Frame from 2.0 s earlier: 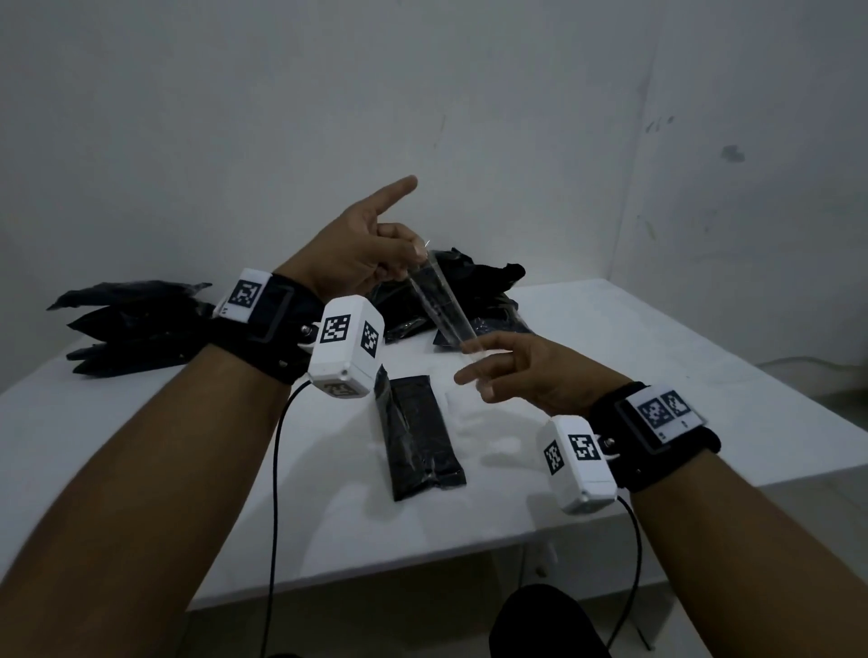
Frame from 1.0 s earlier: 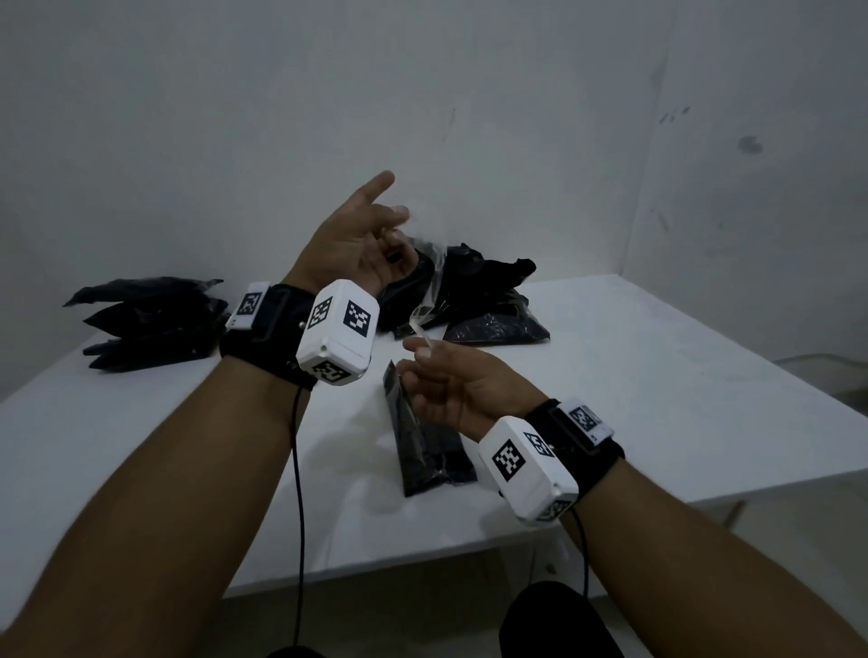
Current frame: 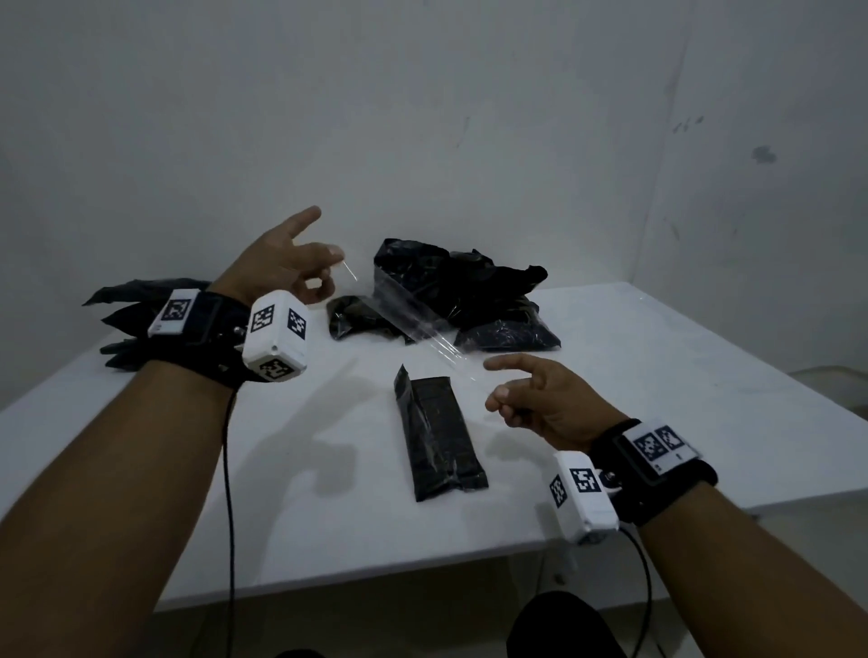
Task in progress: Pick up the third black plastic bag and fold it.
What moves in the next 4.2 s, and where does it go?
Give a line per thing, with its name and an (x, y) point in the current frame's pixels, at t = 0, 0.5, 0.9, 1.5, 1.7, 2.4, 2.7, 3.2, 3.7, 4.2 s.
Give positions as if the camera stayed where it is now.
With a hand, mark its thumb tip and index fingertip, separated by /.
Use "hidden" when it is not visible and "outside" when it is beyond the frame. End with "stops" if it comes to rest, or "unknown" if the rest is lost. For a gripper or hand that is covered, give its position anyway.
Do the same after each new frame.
narrow folded black plastic bag: (439, 434) (439, 434) (439, 434) (439, 434) (443, 436) (466, 443) (460, 429) (429, 350) (419, 348) (422, 345)
strip of clear tape: (411, 317) (474, 297) (474, 322) (521, 324) (510, 333) (510, 331) (502, 316) (448, 296) (441, 323) (440, 325)
left hand: (341, 251)/(323, 213) (423, 223)/(427, 143) (482, 256)/(499, 190) (388, 405)/(378, 410) (428, 408)/(396, 374) (437, 411)/(449, 396) (441, 430)/(448, 372) (421, 356)/(417, 275) stops
right hand: (497, 392)/(486, 369) (524, 378)/(515, 369) (490, 257)/(461, 282) (511, 268)/(500, 272) (503, 282)/(488, 287) (507, 316)/(491, 293) (506, 316)/(488, 290) (464, 282)/(453, 263) (433, 285)/(424, 238) (435, 289)/(425, 253)

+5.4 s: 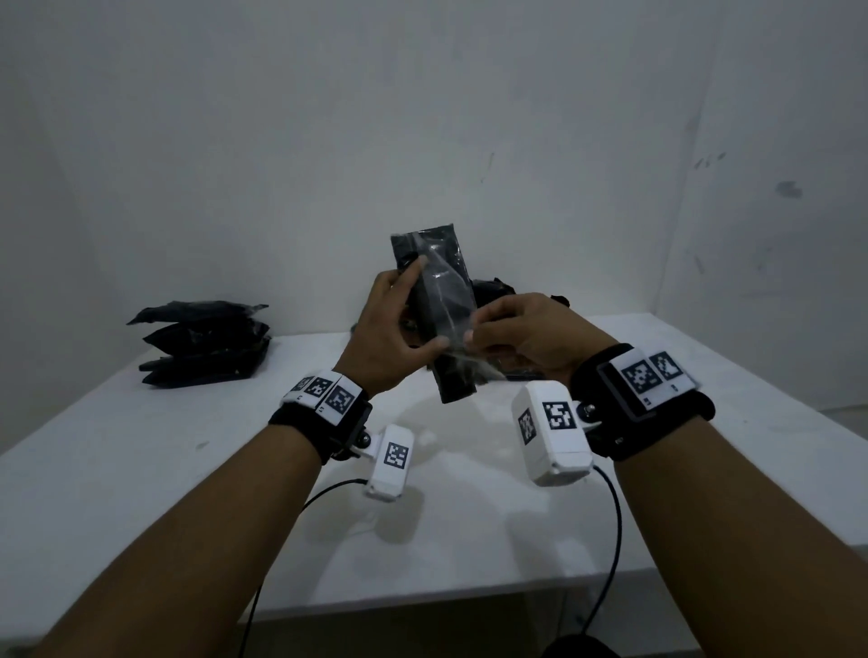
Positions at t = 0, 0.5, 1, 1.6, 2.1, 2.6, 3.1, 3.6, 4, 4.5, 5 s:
narrow folded black plastic bag: (437, 312) (429, 302) (427, 309) (413, 289) (404, 288) (413, 308) (410, 298) (422, 302) (433, 313) (420, 317) (439, 323)
strip of clear tape: (450, 305) (441, 298) (441, 304) (431, 296) (428, 302) (438, 306) (426, 298) (435, 303) (437, 310) (433, 324) (439, 327)
left hand: (445, 340)/(420, 260) (436, 331)/(407, 256) (437, 332)/(398, 261) (423, 312)/(377, 245) (415, 307)/(366, 253) (419, 316)/(363, 290) (420, 316)/(354, 292) (422, 318)/(360, 295) (424, 318)/(373, 304) (390, 320)/(395, 315) (417, 335)/(418, 328)
right hand: (469, 341)/(472, 335) (478, 357)/(476, 350) (481, 368)/(478, 336) (489, 368)/(488, 352) (494, 356)/(503, 338) (507, 333)/(520, 324) (498, 339)/(507, 342) (504, 336)/(517, 344) (488, 342)/(503, 353) (529, 352)/(544, 344) (496, 343)/(498, 335)

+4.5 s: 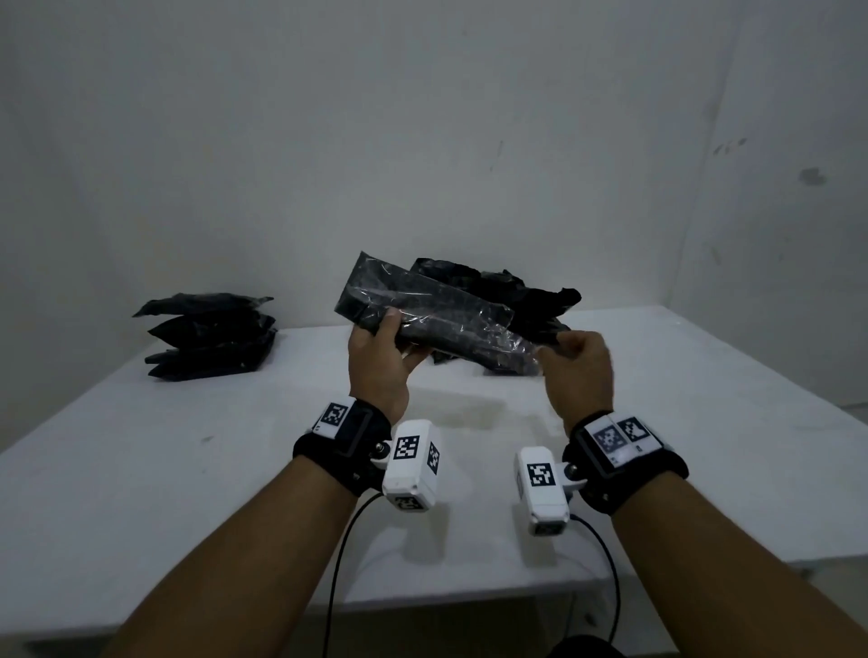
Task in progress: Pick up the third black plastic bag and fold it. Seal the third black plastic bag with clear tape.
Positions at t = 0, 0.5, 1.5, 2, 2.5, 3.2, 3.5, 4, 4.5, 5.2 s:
narrow folded black plastic bag: (427, 311) (447, 317) (466, 364) (474, 354) (466, 353) (385, 326) (308, 298) (199, 289) stops
strip of clear tape: (441, 317) (447, 321) (469, 363) (474, 354) (468, 350) (386, 325) hidden hidden hidden hidden
left hand: (396, 314)/(401, 308) (424, 330)/(424, 322) (455, 356)/(426, 339) (448, 369)/(437, 314) (440, 354)/(428, 313) (309, 364)/(298, 349) (248, 423)/(205, 389) (247, 436)/(205, 398) (249, 434)/(207, 397) (424, 420)/(388, 379)
right hand: (540, 347)/(556, 339) (506, 338)/(508, 329) (504, 347)/(501, 349) (517, 340)/(511, 334) (500, 350)/(494, 340) (429, 326)/(421, 328) (345, 305)/(339, 306) (243, 289)/(255, 268) (242, 294)/(259, 302) (541, 329)/(551, 338)

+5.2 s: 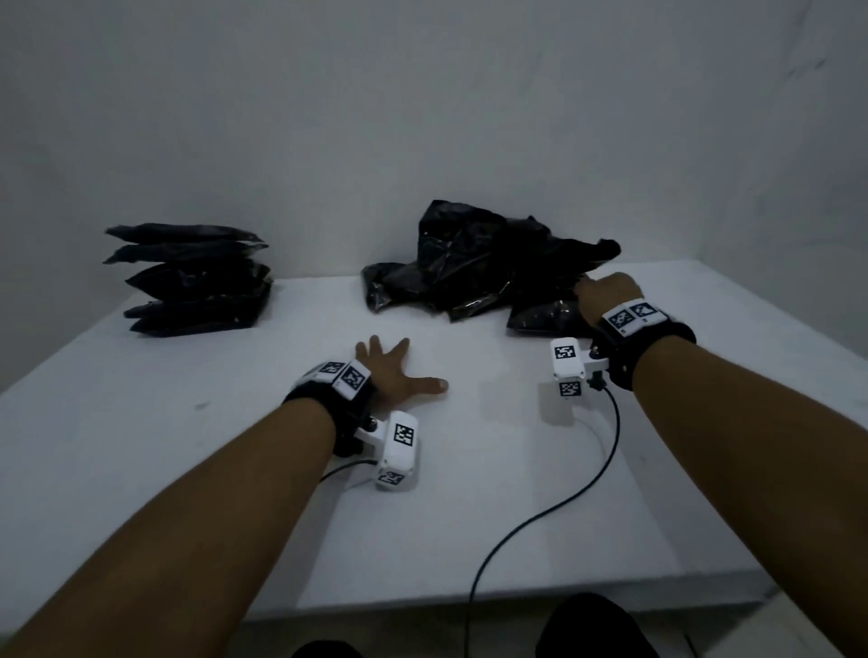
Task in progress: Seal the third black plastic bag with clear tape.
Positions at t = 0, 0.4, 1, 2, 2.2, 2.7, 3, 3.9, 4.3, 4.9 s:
wide black plastic bag: (549, 313) (546, 312) (594, 321) (513, 332) (513, 333) (516, 344) (504, 358) (507, 327) (505, 320) (449, 282)
left hand: (446, 387)/(402, 339) (468, 394)/(427, 342) (480, 354)/(445, 351) (445, 299)/(463, 292) (447, 297)/(463, 294) (463, 283)/(479, 279) (461, 332)/(456, 306) (445, 381)/(448, 396) (419, 322)/(440, 350) (419, 292)/(425, 285)
right hand: (576, 285)/(585, 295) (577, 303)/(583, 286) (607, 306)/(612, 318) (561, 265)/(545, 267) (559, 254)/(546, 258) (464, 281)/(433, 236) (462, 243)/(457, 244) (490, 166)/(489, 173) (536, 157)/(526, 166) (592, 139)/(583, 147)

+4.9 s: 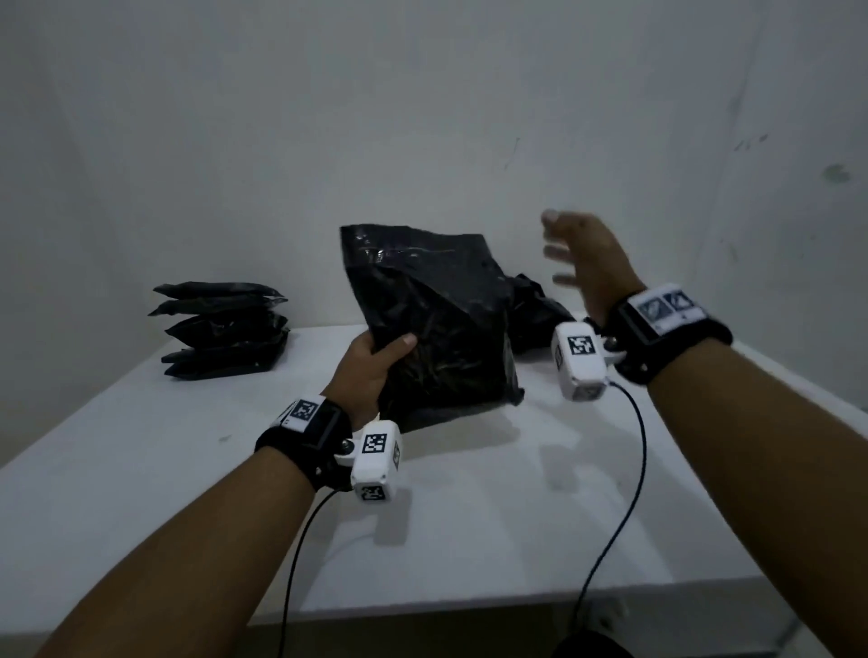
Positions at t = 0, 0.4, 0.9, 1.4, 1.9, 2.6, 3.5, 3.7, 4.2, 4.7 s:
wide black plastic bag: (434, 326) (450, 357) (452, 357) (452, 349) (453, 350) (456, 331) (470, 363) (468, 378) (468, 394) (466, 412)
left hand: (412, 335)/(418, 329) (377, 301)/(407, 302) (392, 280)/(405, 283) (403, 262)/(415, 266) (445, 248)/(443, 258) (428, 333)/(432, 330) (430, 355)/(437, 339) (420, 356)/(431, 341) (418, 360)/(421, 357) (395, 341)/(410, 384)
right hand: (540, 215)/(541, 218) (511, 385)/(504, 366) (514, 373)/(511, 351) (512, 346)/(511, 334) (484, 312)/(498, 318) (510, 300)/(511, 310) (507, 335)/(503, 313) (510, 335)/(504, 318) (545, 308)/(533, 333) (518, 365)/(520, 345)

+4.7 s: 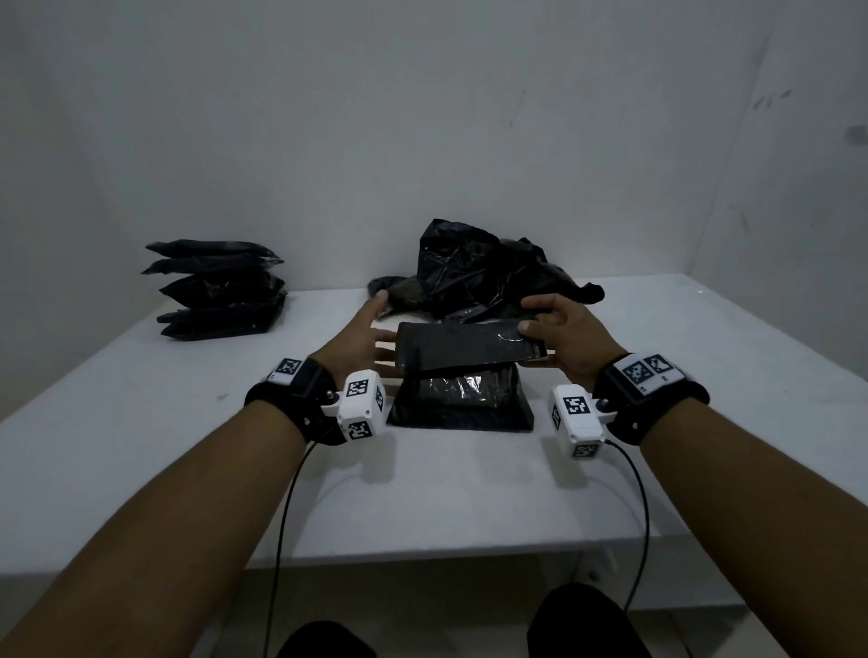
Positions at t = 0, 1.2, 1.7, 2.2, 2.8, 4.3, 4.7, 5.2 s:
wide black plastic bag: (464, 373) (467, 345) (490, 371) (534, 358) (639, 336) (776, 355) (794, 358) (786, 354)
left hand: (392, 300)/(408, 345) (411, 324)/(416, 323) (447, 350)/(464, 283) (498, 391)/(529, 313) (608, 384)/(637, 278) (743, 390)/(758, 302) (759, 393)/(776, 301) (750, 391)/(767, 299)
right hand: (518, 326)/(520, 306) (509, 337)/(503, 347) (516, 320)/(515, 326) (542, 293)/(533, 306) (650, 355)/(646, 312) unknown

